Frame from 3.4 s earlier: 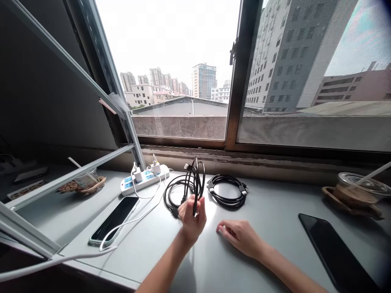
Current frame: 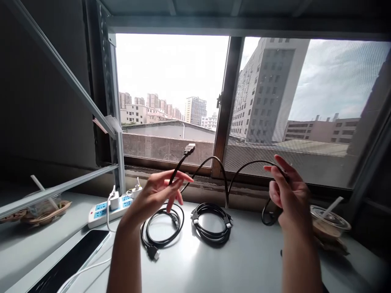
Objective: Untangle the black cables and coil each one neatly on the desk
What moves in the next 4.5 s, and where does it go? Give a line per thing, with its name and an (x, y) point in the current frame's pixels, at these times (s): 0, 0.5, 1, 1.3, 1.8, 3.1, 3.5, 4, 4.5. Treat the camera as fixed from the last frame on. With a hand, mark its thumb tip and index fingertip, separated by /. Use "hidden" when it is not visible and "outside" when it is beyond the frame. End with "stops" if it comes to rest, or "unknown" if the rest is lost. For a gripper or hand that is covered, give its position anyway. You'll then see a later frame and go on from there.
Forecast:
black HDMI cable: (225, 175) (239, 184) (231, 188) (221, 189) (206, 196) (223, 191) (225, 182) (230, 195) (237, 184)
left hand: (185, 184)/(190, 185) (222, 259)/(228, 245) (187, 167)/(192, 171) (202, 176)/(206, 170) (198, 175)/(207, 181) (201, 178)/(204, 176) (194, 167)/(191, 192) (203, 176)/(202, 193) unknown
right hand: (272, 167)/(275, 156) (280, 170)/(284, 164) (267, 187)/(284, 176) (247, 186)/(259, 168) (240, 179)/(235, 183) (241, 177)/(248, 205) (248, 178)/(250, 204) (246, 191)/(264, 222) (249, 199)/(274, 238)

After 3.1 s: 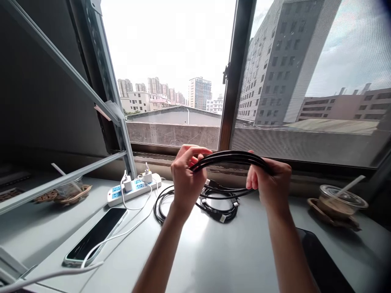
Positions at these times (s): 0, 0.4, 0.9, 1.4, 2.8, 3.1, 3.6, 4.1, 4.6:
black HDMI cable: (229, 171) (232, 162) (237, 175) (246, 162) (222, 174) (218, 174) (229, 173) (231, 156) (239, 154)
left hand: (206, 159)/(209, 156) (198, 148)/(196, 174) (208, 157)/(208, 174) unknown
right hand: (250, 156)/(256, 185) (258, 157)/(259, 183) (256, 169)/(275, 201) (259, 178)/(285, 216) (244, 156)/(237, 148) (234, 162)/(234, 162) (252, 155)/(240, 159) (249, 151)/(250, 140) (269, 150)/(268, 175)

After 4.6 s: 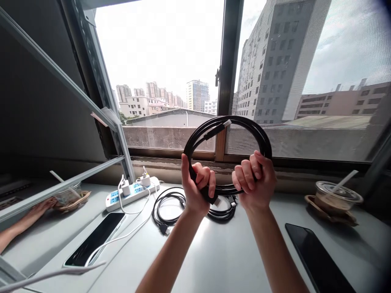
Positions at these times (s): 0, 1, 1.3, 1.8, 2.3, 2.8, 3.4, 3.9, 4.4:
black HDMI cable: (227, 155) (213, 174) (209, 174) (214, 173) (226, 179) (223, 171) (216, 170) (219, 190) (219, 198)
left hand: (184, 153)/(195, 183) (198, 151)/(184, 171) (208, 157)/(189, 176) (212, 164)/(196, 176) (216, 165)/(204, 178) (211, 169)/(212, 179) (208, 172)/(212, 182) (210, 185)/(206, 199) (207, 186)/(200, 184)
right hand: (254, 149)/(255, 174) (228, 155)/(227, 151) (230, 153)/(230, 149) (228, 157)/(227, 152) (239, 157)/(233, 151) (235, 153)/(230, 149) (228, 157)/(225, 148) (231, 183)/(226, 178) (228, 190)/(226, 186)

